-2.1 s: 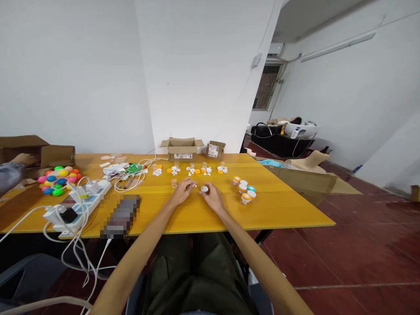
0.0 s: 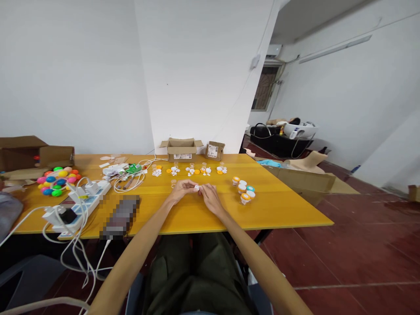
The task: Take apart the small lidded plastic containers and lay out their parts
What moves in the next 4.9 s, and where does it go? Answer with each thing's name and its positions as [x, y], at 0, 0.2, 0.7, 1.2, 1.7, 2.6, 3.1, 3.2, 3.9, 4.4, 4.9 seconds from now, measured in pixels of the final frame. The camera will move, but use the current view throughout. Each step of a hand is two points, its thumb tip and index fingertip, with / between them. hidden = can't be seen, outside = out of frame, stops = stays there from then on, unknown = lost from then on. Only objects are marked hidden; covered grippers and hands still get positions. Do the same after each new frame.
left hand: [199, 191]/[195, 188] [199, 192]/[196, 188] [198, 190]/[196, 186] [199, 191]/[197, 187] [199, 190]/[198, 186] [189, 189]/[194, 190] [184, 189]/[191, 187] [187, 186]/[193, 185] [197, 185]/[197, 186] stops
right hand: [198, 186]/[197, 197] [199, 186]/[197, 197] [199, 186]/[197, 195] [199, 185]/[197, 195] [200, 184]/[198, 197] [200, 184]/[198, 195] [197, 188]/[195, 193] [197, 189]/[194, 192] [197, 187]/[194, 189] [198, 187]/[195, 193] [199, 187]/[195, 194]

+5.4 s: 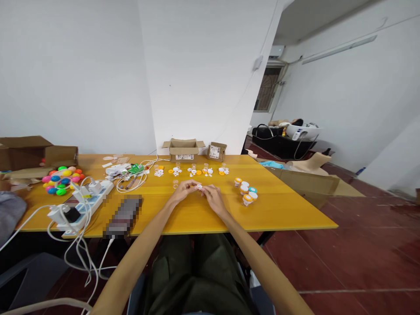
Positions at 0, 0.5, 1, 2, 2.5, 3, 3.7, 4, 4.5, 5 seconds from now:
white round plastic insert: [199, 186] [199, 187] [198, 187] [187, 187] [191, 189] hidden hidden hidden hidden hidden
left hand: [200, 187]/[200, 186] [200, 188]/[201, 187] [200, 188]/[201, 186] [186, 186]/[188, 187] [187, 189]/[193, 188] [194, 193]/[195, 191] [188, 188]/[190, 191] [191, 188]/[192, 191] [200, 196]/[202, 194] [200, 197]/[202, 196]
right hand: [200, 187]/[199, 197] [200, 187]/[200, 197] [200, 186]/[200, 197] [192, 197]/[193, 197] [205, 189]/[202, 186] [201, 192]/[199, 191] [198, 195]/[195, 191] [199, 192]/[196, 189] [204, 192]/[203, 192] [203, 193]/[198, 193]

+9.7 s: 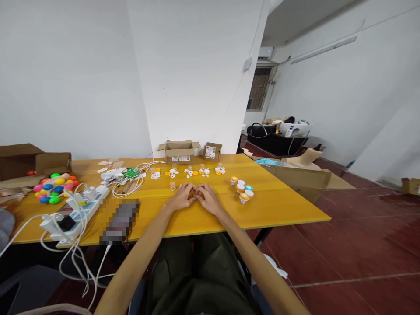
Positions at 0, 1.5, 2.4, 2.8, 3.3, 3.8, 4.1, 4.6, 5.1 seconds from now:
right hand: [195, 196]/[193, 195] [197, 196]/[194, 198] [198, 195]/[193, 198] [198, 196]/[190, 193] [197, 195]/[192, 196] [197, 195]/[193, 198] [197, 196]/[192, 197] [196, 195]/[193, 197] [202, 189]/[200, 192]

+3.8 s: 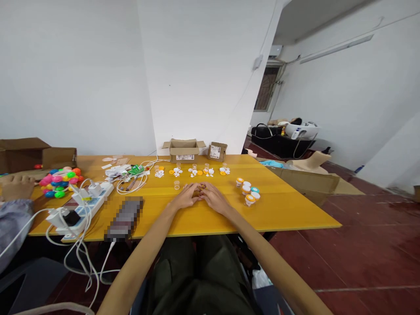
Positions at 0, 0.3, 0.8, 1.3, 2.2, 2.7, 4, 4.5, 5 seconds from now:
left hand: [200, 199]/[203, 191] [200, 198]/[204, 189] [199, 198]/[203, 190] [198, 199]/[202, 190] [252, 226]/[253, 222] unknown
right hand: [201, 195]/[196, 197] [200, 195]/[195, 196] [200, 195]/[197, 196] [206, 189]/[204, 191] unknown

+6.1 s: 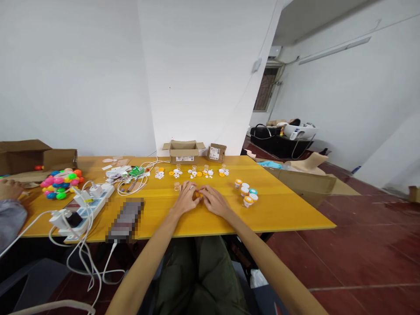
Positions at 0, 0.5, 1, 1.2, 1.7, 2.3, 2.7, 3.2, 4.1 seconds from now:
left hand: [199, 198]/[200, 194] [202, 197]/[203, 192] [199, 197]/[200, 199] [199, 198]/[200, 199] [196, 193]/[198, 195] [192, 188]/[195, 191] [192, 188]/[195, 190] [199, 193]/[200, 196] [195, 191]/[197, 192]
right hand: [205, 198]/[195, 195] [206, 194]/[198, 193] [215, 193]/[208, 190] [215, 194]/[206, 189] [206, 195]/[195, 189] [201, 197]/[199, 194] [198, 198]/[198, 191] [200, 197]/[195, 194] [201, 196]/[197, 197]

